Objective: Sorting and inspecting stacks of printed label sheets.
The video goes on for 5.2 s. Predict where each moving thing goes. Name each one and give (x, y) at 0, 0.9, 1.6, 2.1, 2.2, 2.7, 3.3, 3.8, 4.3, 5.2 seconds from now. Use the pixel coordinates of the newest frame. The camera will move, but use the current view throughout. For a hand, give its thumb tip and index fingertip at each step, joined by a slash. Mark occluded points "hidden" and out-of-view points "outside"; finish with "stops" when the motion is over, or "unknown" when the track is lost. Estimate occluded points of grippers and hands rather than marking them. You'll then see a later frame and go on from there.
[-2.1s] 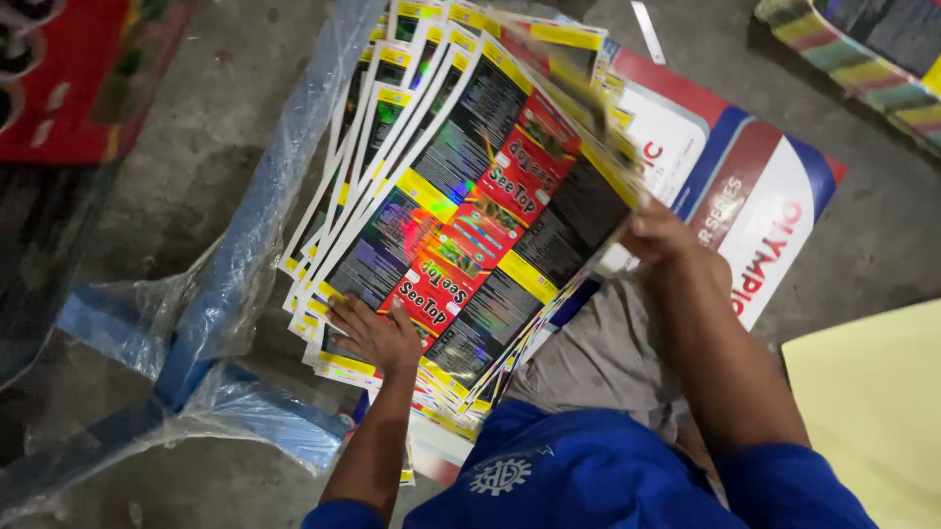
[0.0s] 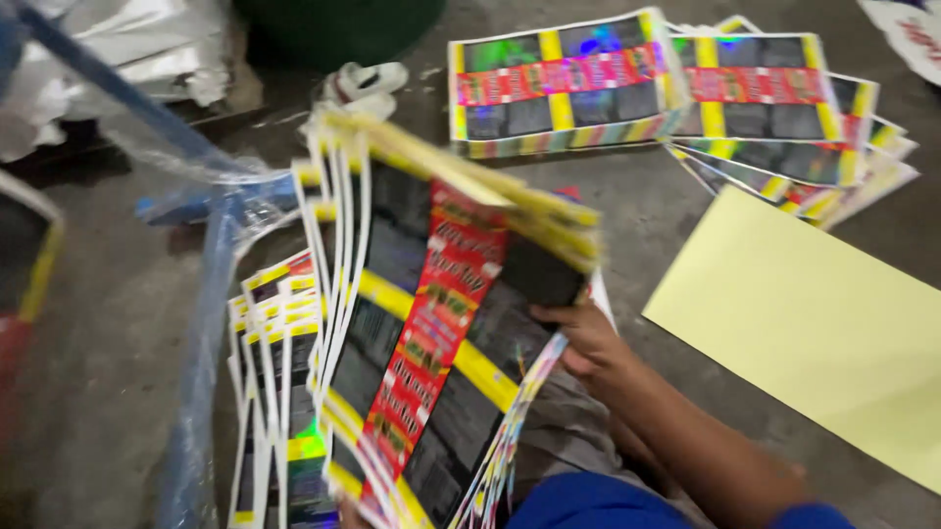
bunch of printed See Top label sheets: (438, 331) (762, 338) (748, 325) (779, 323) (795, 323) (840, 254) (843, 331) (846, 326) (920, 328) outside
left hand: (362, 491)/(379, 468) (612, 276)/(613, 266) (675, 296)/(655, 299) (814, 474)/(812, 499) (812, 476)/(814, 501) (853, 459)/(870, 479) (638, 247)/(635, 229) (753, 277)/(748, 193) (814, 267)/(830, 223) (832, 305)/(855, 245)
right hand: (540, 312)/(540, 285) (925, 483)/(918, 452) (911, 393)/(920, 409) outside/(940, 371) outside outside outside outside outside outside

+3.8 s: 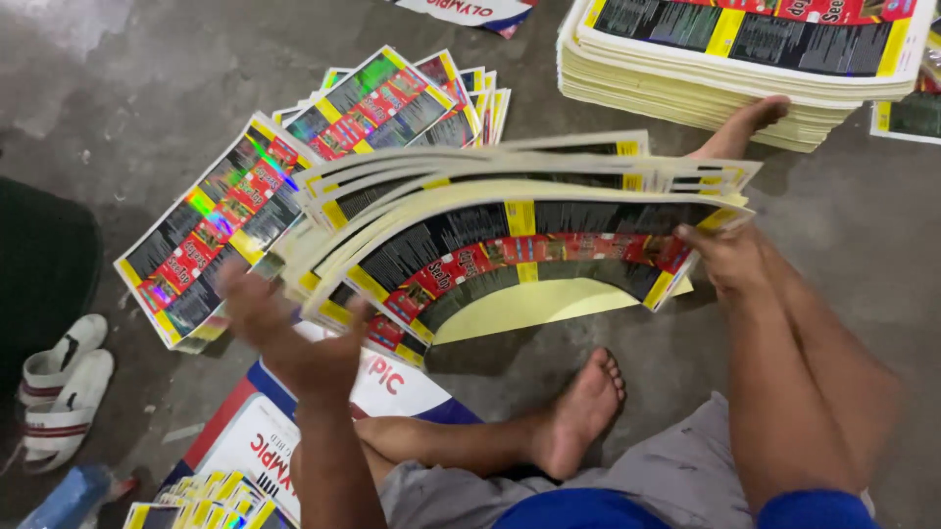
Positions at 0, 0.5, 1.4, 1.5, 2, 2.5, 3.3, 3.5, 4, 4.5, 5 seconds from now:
bunch of printed See Top label sheets: (518, 235) (506, 234) (512, 233) (514, 234) (522, 238) (509, 225) (518, 223) (516, 209) (529, 216) (530, 223) (537, 227)
left hand: (379, 294)/(285, 261) (423, 243)/(404, 205) (452, 262)/(420, 215) (449, 264)/(423, 221) (414, 253)/(410, 234) (407, 270)/(393, 207) (399, 297)/(376, 244) (423, 306)/(389, 234) (439, 290)/(388, 208) (440, 280)/(379, 214) (431, 295)/(389, 240)
right hand: (679, 231)/(692, 193) (693, 214)/(729, 161) (551, 231)/(555, 178) (548, 227)/(541, 154) (602, 205)/(594, 165) (599, 209)/(591, 157) (596, 176)/(587, 133) (542, 228)/(548, 129) (561, 230)/(569, 130) (560, 217)/(573, 123) (577, 228)/(587, 180)

